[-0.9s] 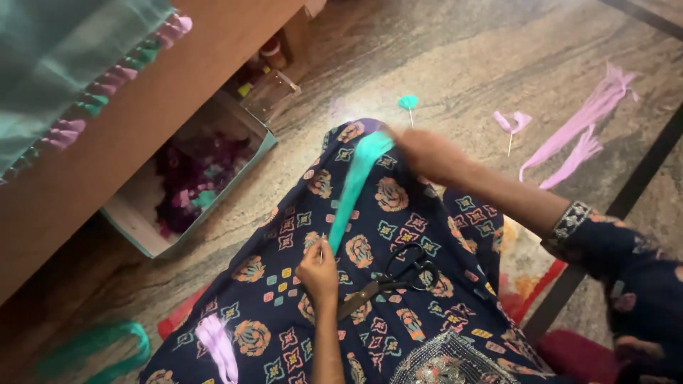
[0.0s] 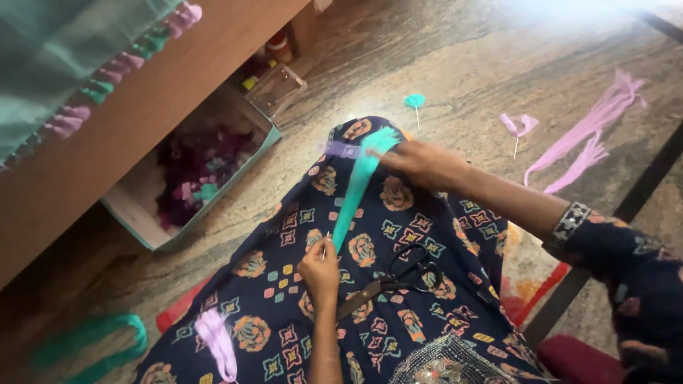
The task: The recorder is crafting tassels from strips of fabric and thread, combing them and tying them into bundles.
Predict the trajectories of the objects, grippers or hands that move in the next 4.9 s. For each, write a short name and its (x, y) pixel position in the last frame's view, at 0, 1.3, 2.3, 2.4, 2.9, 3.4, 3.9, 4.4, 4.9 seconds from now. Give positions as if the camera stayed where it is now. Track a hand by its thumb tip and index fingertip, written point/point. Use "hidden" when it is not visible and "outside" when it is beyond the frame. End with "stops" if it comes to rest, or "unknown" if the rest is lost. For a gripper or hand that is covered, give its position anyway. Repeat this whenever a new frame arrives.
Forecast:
purple comb: (354, 151) (374, 109) (335, 176) (361, 107) (357, 147) (344, 155) (368, 109) (359, 115) (365, 104)
right hand: (403, 156)/(377, 132) (404, 139)/(385, 115) (384, 195)/(374, 174) (397, 147)/(397, 136) (391, 179)/(394, 139) (387, 168)/(374, 150) (405, 139)/(398, 133) (394, 134)/(392, 132) (394, 127)/(394, 117)

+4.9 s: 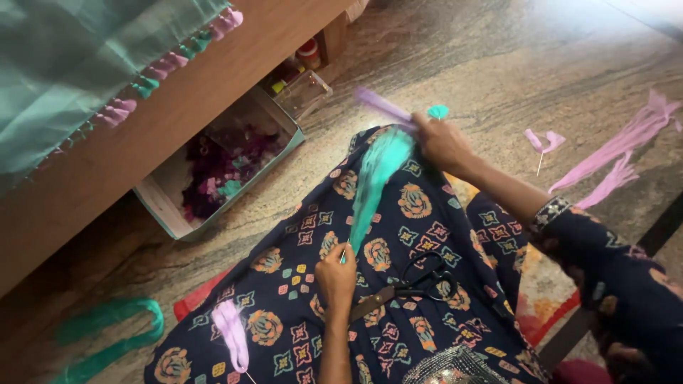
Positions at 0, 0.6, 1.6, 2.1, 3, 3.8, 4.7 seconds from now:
purple comb: (386, 108) (377, 101) (387, 99) (396, 117) (401, 121) (373, 219) (367, 213)
left hand: (347, 245)/(345, 245) (345, 243)/(345, 242) (345, 246)/(345, 246) (350, 245)/(350, 245) (337, 243)/(335, 235) (345, 245)/(343, 240) (346, 245)/(344, 243)
right hand: (413, 131)/(414, 122) (406, 127)/(407, 119) (414, 122)/(412, 114) (422, 149)/(421, 144) (426, 147)/(433, 141) (424, 208)/(407, 201) (425, 199)/(415, 190)

